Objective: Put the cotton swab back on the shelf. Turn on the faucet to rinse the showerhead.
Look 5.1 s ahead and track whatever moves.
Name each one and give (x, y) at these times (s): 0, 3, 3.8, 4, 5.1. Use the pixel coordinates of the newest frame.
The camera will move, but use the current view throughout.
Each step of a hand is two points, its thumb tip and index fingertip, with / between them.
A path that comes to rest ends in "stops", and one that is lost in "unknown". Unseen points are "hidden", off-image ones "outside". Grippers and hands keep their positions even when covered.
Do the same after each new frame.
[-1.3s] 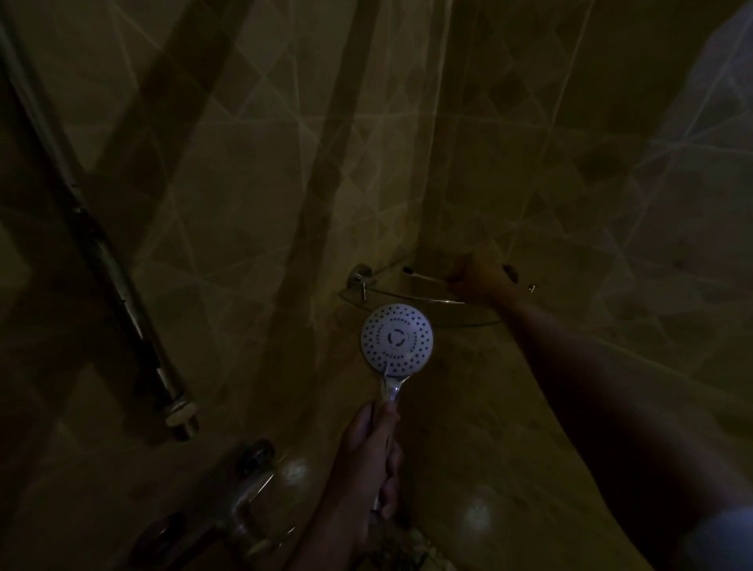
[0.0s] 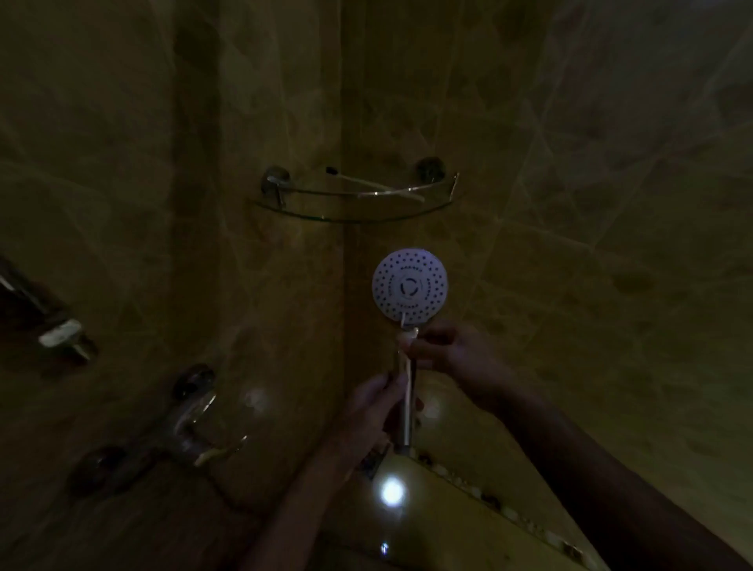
chrome handheld showerhead: (408, 327) hidden (399, 396) (403, 404) (383, 409)
flexible metal shower hose: (235, 506) hidden (253, 557) (264, 553) (259, 525)

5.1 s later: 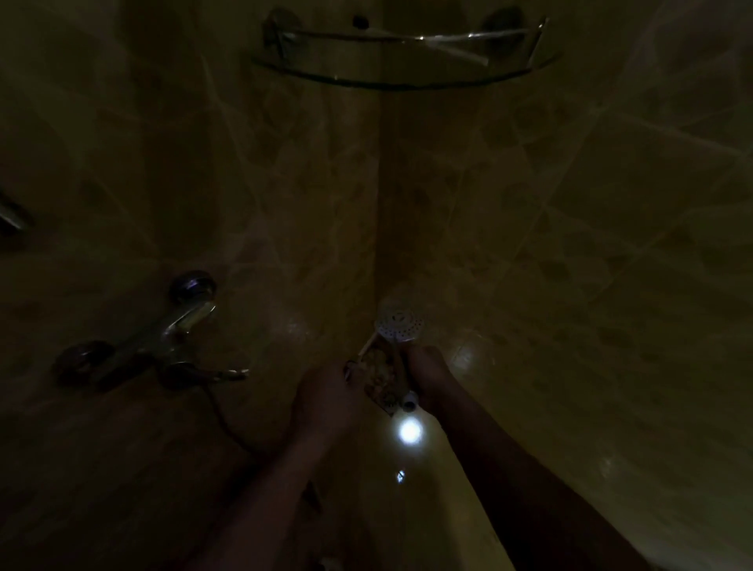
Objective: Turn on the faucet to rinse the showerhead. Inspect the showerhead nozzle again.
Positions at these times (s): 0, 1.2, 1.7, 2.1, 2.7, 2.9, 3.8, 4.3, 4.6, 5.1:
chrome handheld showerhead: (400, 347) (396, 318) (398, 318) (397, 321) (396, 321) (389, 323) (383, 316) (425, 258) (496, 205) outside
flexible metal shower hose: (245, 445) (279, 394) (289, 385) (281, 395) (277, 400) (277, 394) (280, 446) (290, 424) (331, 425) (490, 518)
left hand: (359, 362)/(351, 382) (386, 318)/(374, 335) (390, 319)/(377, 339) (370, 323)/(359, 341) (383, 334)/(369, 352) (384, 328)/(368, 349) (306, 353)/(297, 371) (334, 344)/(324, 370) (395, 350)/(386, 372) (596, 343)/(570, 355)
right hand: (393, 346)/(387, 357) (390, 319)/(386, 325) (396, 320)/(390, 326) (392, 319)/(386, 334) (389, 319)/(383, 333) (390, 327)/(382, 336) (382, 319)/(372, 333) (417, 265)/(407, 269) (488, 216)/(473, 219) outside

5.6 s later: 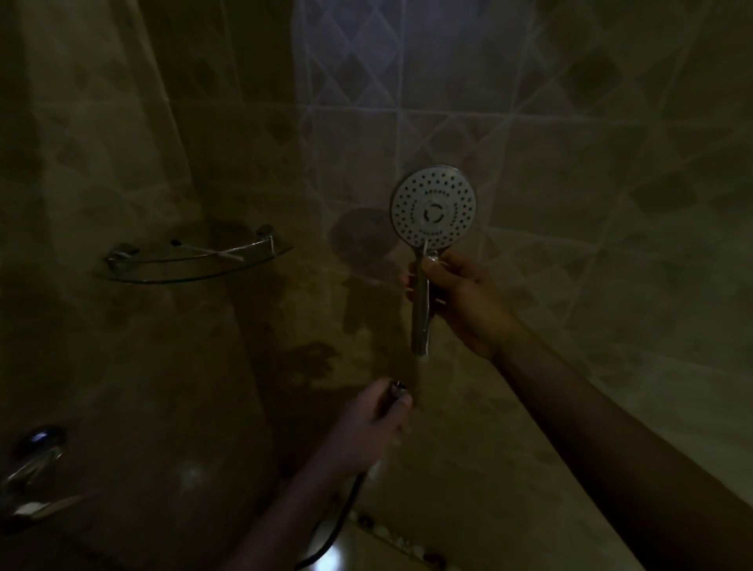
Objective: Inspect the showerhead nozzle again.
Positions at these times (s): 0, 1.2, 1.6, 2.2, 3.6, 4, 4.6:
chrome handheld showerhead: (428, 255) (438, 266) (412, 259) (396, 267) (376, 271) (369, 270) (369, 280)
flexible metal shower hose: (333, 532) (360, 505) (346, 496) (340, 510) (326, 514) (318, 518) (323, 526)
left hand: (409, 397)/(412, 401) (428, 384)/(431, 382) (407, 384)/(407, 381) (398, 395)/(401, 399) (376, 396)/(375, 405) (371, 397)/(368, 406) (370, 408)/(368, 413)
right hand: (421, 264)/(413, 264) (427, 293)/(431, 262) (404, 308)/(398, 282) (377, 321)/(386, 294) (346, 330)/(357, 281) (343, 338)/(351, 290) (353, 346)/(348, 312)

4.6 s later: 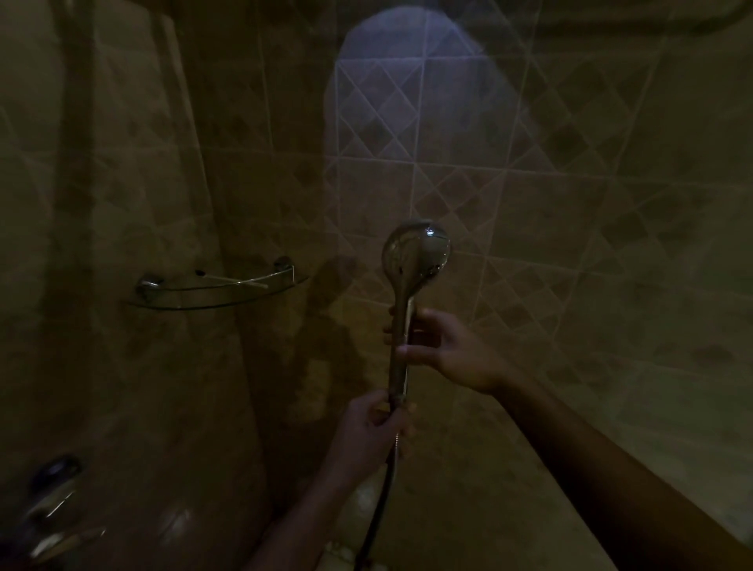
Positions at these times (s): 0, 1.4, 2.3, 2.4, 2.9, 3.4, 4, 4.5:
chrome handheld showerhead: (406, 298) (393, 296) (394, 289) (392, 289) (392, 291) (408, 299) (407, 292) (397, 293)
flexible metal shower hose: (379, 512) (371, 519) (373, 501) (371, 500) (370, 494) (380, 495) stops
right hand: (397, 352)/(390, 324) (375, 354)/(381, 322) (380, 345)/(381, 316) (387, 344)/(381, 320) (388, 341)/(382, 314) (389, 347)/(397, 316) (400, 351)/(394, 323) (390, 348)/(388, 320)

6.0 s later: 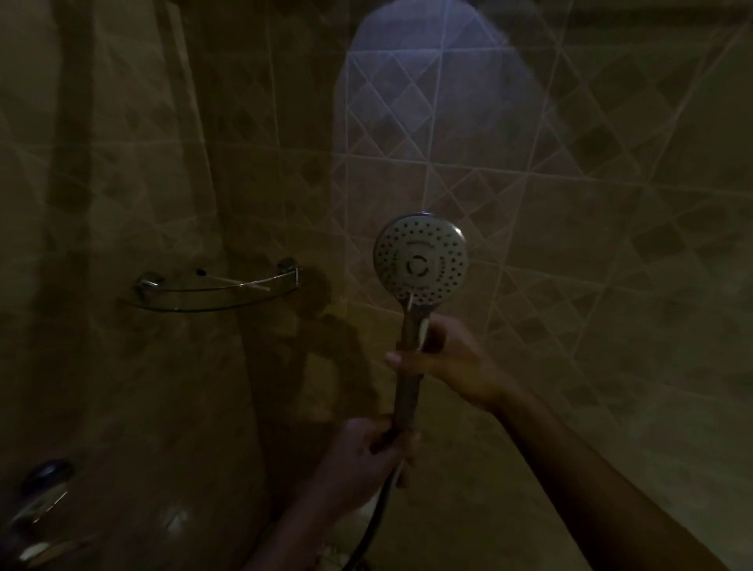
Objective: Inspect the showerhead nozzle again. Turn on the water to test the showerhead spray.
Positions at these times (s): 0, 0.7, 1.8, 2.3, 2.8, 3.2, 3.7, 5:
chrome handheld showerhead: (415, 313) (417, 314) (278, 362) (255, 410) (284, 430) (293, 434) (301, 434) (292, 435)
flexible metal shower hose: (375, 520) (378, 542) outside outside outside outside outside outside
chrome faucet lever: (56, 549) (56, 549) (56, 549) (47, 546) (44, 549) (48, 549) (46, 550) (31, 551)
left hand: (417, 433)/(412, 458) (453, 451)/(430, 464) unknown
right hand: (389, 358)/(403, 349) (380, 338)/(400, 362) (263, 382)/(259, 390) (240, 431)/(239, 430) (268, 449)/(269, 454) (276, 453)/(279, 455) (284, 452)/(290, 458) (271, 453)/(281, 460)

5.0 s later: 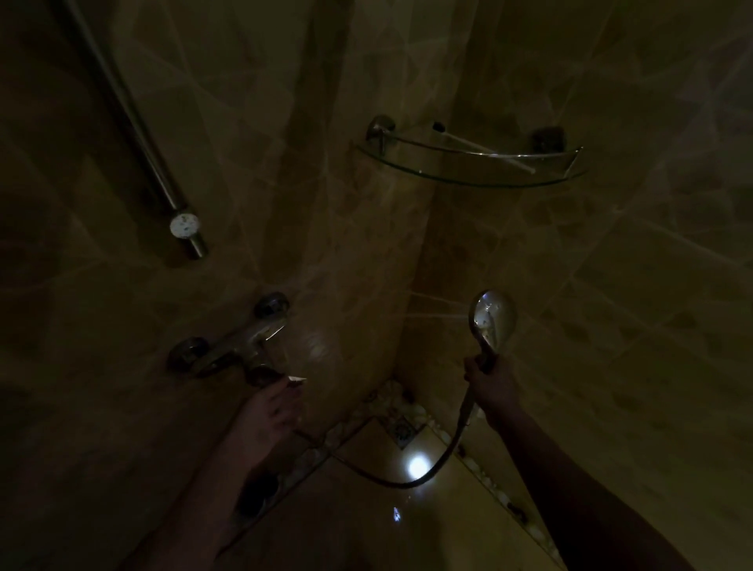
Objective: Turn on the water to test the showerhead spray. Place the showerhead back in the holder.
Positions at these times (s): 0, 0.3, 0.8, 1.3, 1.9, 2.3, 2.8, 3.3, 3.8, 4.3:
chrome handheld showerhead: (488, 351) (480, 342) (470, 338) (478, 328) (616, 287) (675, 83) hidden hidden hidden hidden
flexible metal shower hose: (394, 485) (383, 471) (390, 453) (378, 470) (542, 556) (604, 431) (600, 181) outside outside outside
left hand: (289, 384)/(302, 385) (289, 380)/(300, 377) (300, 380)/(307, 378) (400, 394)/(401, 385) (563, 389)/(547, 365) (565, 283)/(574, 259) outside unknown
right hand: (464, 360)/(468, 369) (456, 350)/(462, 355) (454, 351)/(460, 354) (467, 351)/(465, 345) outside/(603, 275) (742, 144)/(737, 61) unknown

